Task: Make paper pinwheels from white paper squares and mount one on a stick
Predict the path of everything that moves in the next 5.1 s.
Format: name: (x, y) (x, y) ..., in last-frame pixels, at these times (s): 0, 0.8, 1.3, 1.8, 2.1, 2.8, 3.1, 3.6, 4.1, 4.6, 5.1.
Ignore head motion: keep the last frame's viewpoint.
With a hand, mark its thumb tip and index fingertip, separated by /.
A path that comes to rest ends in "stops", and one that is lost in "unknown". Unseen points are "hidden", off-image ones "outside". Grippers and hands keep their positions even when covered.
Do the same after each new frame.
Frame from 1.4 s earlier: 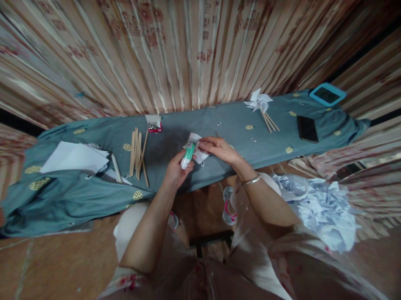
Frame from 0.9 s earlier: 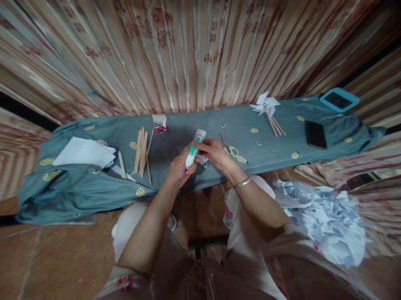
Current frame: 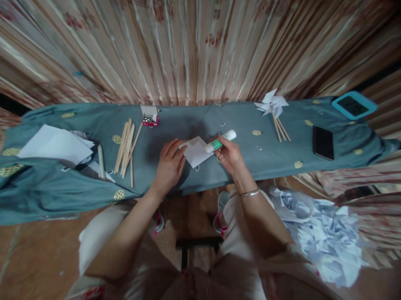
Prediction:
green and white glue stick: (221, 142) (210, 138) (207, 137) (206, 137) (206, 137) (202, 137) (200, 137) (200, 138) (202, 139) stops
white paper square with diagonal slits: (197, 152) (192, 147) stops
left hand: (184, 159)/(188, 149) (203, 173)/(204, 158) stops
right hand: (217, 135)/(218, 138) (201, 141)/(204, 139) (197, 141)/(203, 141) (196, 141)/(203, 141) (196, 142)/(202, 140) (192, 143)/(197, 140) (190, 143)/(197, 142) (191, 145)/(196, 142) (192, 145)/(199, 143) (196, 146)/(200, 142) (196, 144)/(201, 142)

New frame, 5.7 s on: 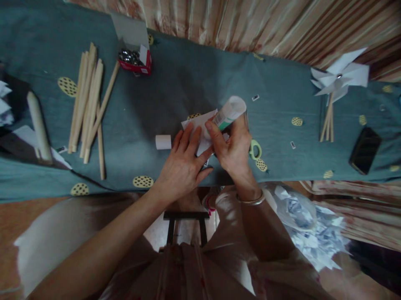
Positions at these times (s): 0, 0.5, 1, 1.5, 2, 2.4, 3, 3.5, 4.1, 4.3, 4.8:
green and white glue stick: (226, 117) (220, 115) (266, 122) (258, 129) (237, 128) (220, 129) (215, 130) (199, 135) (155, 115) (162, 114) (154, 119)
white glue stick cap: (164, 142) (164, 142) (164, 142) (163, 142) (183, 137) (185, 138) (188, 138) (177, 142) (135, 126) (135, 127) (134, 130)
white paper square with diagonal slits: (203, 133) (203, 134) (224, 145) (236, 171) (236, 171) (236, 171) (236, 171) (236, 171) (212, 143) stops
left hand: (210, 169)/(215, 147) (210, 169)/(215, 147) (209, 170)/(219, 144) (168, 145)/(173, 132) (193, 147)/(190, 128) (194, 147)/(191, 127) (194, 147)/(192, 128) (190, 147)/(187, 131) (150, 128)/(145, 111) (171, 146)/(176, 133) (193, 150)/(197, 147)
right hand: (207, 126)/(216, 120) (202, 125)/(211, 121) (280, 106)/(255, 116) (265, 115)/(244, 127) (262, 115)/(238, 123) (251, 123)/(231, 128) (233, 124)/(221, 127) (204, 132)/(200, 130) (218, 150)/(207, 144) (218, 154)/(209, 145) (221, 155)/(213, 145)

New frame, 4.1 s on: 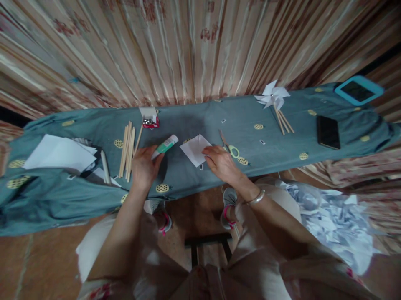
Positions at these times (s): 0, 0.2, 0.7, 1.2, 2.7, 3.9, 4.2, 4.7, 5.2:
white paper square with diagonal slits: (197, 150) (198, 150) (199, 150) (200, 148) (205, 162) stops
left hand: (163, 153)/(159, 146) (177, 162)/(179, 153) (192, 162)/(195, 160) (192, 160)/(193, 159) (203, 178)/(206, 172) (202, 174)/(205, 172) stops
right hand: (206, 156)/(200, 155) (208, 160)/(201, 156) (210, 160)/(204, 156) (212, 160)/(206, 156) (208, 172)/(207, 174) (210, 170)/(208, 172) (212, 169)/(205, 169) (212, 171)/(202, 170) (214, 168)/(203, 167)

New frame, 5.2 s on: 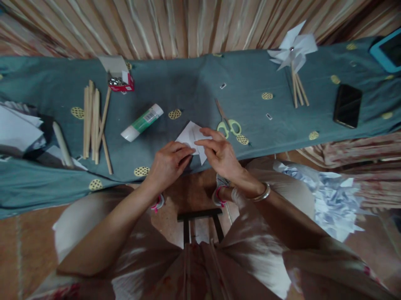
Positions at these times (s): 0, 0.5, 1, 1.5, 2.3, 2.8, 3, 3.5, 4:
white paper square with diagonal slits: (192, 140) (193, 141) (190, 144) (188, 144) (186, 144) (184, 142) stops
left hand: (191, 156)/(195, 152) (190, 155)/(195, 152) (179, 148)/(184, 147) (189, 166)/(190, 160) (187, 162)/(190, 158) (186, 161)/(189, 155) (186, 162)/(190, 158) stops
right hand: (206, 149)/(193, 148) (206, 147)/(193, 141) (209, 141)/(200, 132) (205, 146)/(195, 141) (197, 157)/(191, 158) (192, 151)/(191, 155) (191, 151)/(190, 154) (191, 151)/(191, 154) (192, 151)/(187, 152)

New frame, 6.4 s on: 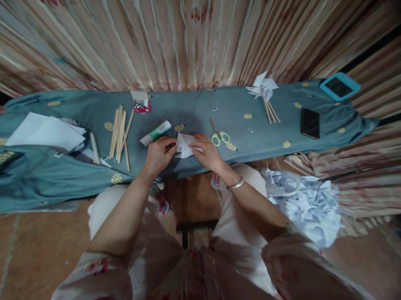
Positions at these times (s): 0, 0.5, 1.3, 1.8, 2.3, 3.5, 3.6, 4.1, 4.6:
white paper square with diagonal slits: (185, 146) (189, 144) (189, 158) (194, 155) (185, 149) (183, 150) stops
left hand: (177, 147)/(178, 143) (180, 147)/(180, 140) (180, 148)/(184, 139) (200, 166)/(195, 161) (189, 163)/(191, 162) (183, 165)/(186, 162) stops
right hand: (195, 150)/(187, 147) (198, 138)/(191, 131) (197, 151)/(197, 152) (198, 149)/(197, 150) (196, 144)/(192, 145) (188, 156)/(187, 158) stops

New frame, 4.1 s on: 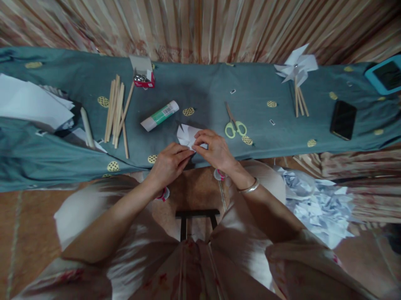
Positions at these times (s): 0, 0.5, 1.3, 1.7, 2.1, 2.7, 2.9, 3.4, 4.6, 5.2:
right hand: (193, 146)/(194, 149) (194, 146)/(195, 148) (197, 148)/(188, 148) (199, 149)/(188, 148) (203, 146)/(190, 142) (197, 146)/(187, 143) (202, 139)/(194, 128) (203, 131)/(199, 123) (206, 140)/(200, 136) (200, 151)/(195, 150)

